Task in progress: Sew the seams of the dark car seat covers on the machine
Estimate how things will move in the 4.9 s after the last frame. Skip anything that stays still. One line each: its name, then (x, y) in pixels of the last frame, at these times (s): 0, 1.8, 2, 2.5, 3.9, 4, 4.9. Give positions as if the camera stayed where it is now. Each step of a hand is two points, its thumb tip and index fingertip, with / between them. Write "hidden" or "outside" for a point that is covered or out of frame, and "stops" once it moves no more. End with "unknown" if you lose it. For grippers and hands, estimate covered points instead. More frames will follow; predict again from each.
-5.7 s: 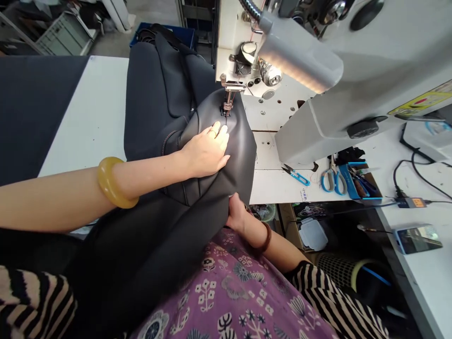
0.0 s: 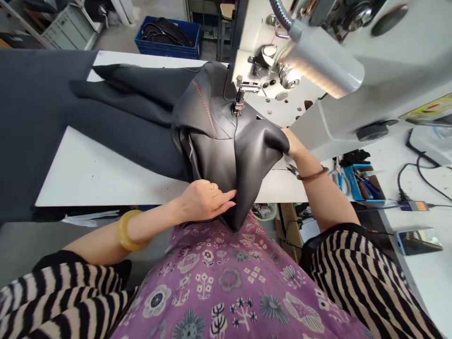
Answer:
dark car seat cover with grey backing: (201, 132) (209, 144) (208, 141) (206, 130) (201, 125) (202, 126) (198, 136)
left hand: (233, 203)/(233, 193) (235, 128)/(236, 128) (234, 133)/(236, 128) (224, 130)/(235, 127) unknown

